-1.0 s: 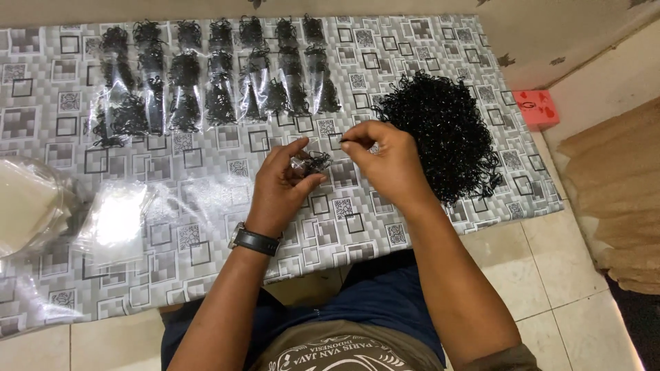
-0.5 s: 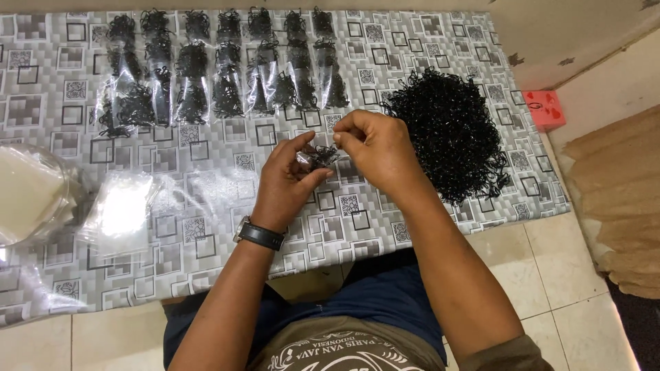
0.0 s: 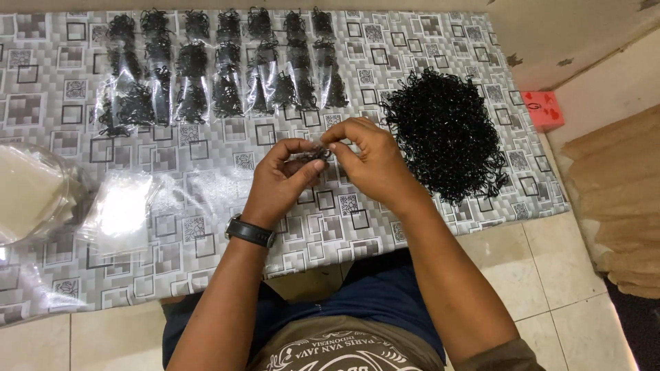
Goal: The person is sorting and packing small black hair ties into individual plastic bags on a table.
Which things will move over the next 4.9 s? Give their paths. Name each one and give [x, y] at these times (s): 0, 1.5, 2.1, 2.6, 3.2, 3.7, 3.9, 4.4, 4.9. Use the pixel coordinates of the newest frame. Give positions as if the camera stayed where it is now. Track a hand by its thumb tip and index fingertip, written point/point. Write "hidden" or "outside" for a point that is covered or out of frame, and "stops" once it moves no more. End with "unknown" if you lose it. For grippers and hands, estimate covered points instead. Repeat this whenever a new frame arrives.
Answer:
small clear bag of black hair ties: [311, 159] [316, 163] [316, 164] [318, 165] [318, 165] [309, 156] [309, 156] [308, 157] [288, 147]
single black hair tie: hidden [398, 137] [320, 141] [325, 141] [328, 148] hidden hidden hidden hidden
left hand: [322, 164]/[313, 141] [326, 175]/[323, 151] [327, 177]/[324, 151] [327, 177]/[324, 151] [325, 179]/[323, 151] [313, 160]/[312, 148] [316, 163]/[309, 149] [321, 169]/[313, 151] [301, 152]/[294, 140]
right hand: [335, 146]/[323, 143] [404, 138]/[403, 128] [331, 143]/[325, 138] [337, 145]/[325, 141] [346, 147]/[334, 145] [345, 174]/[338, 152] [381, 160]/[395, 131] [426, 159]/[443, 145] [339, 180]/[338, 163]

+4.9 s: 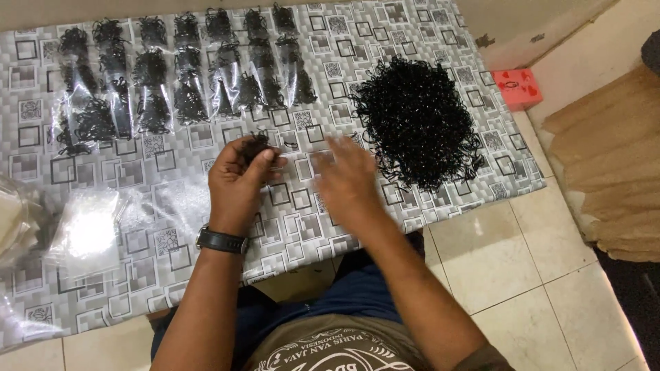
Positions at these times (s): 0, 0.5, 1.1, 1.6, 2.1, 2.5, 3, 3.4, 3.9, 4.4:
small clear bag of black hair ties: [256, 148] [256, 148] [264, 152] [287, 161] [292, 164] [293, 165] [292, 163] [282, 157] [271, 152] [275, 158]
single black hair tie: hidden hidden hidden [391, 127] [308, 139] [299, 148] hidden hidden hidden hidden
left hand: [270, 152]/[262, 140] [271, 152]/[262, 141] [284, 164]/[270, 141] [299, 179]/[288, 145] [302, 180]/[294, 147] [302, 179]/[296, 145] [302, 179]/[293, 143] [290, 168]/[282, 140] [267, 153]/[271, 156] [283, 162]/[281, 155]
right hand: [314, 177]/[310, 160] [362, 159]/[379, 131] [418, 131]/[414, 116] [396, 131]/[394, 123] [315, 136]/[304, 127] [307, 142]/[291, 139] [307, 134]/[284, 126] [350, 145]/[343, 134] [347, 169]/[350, 165] [381, 146]/[380, 140]

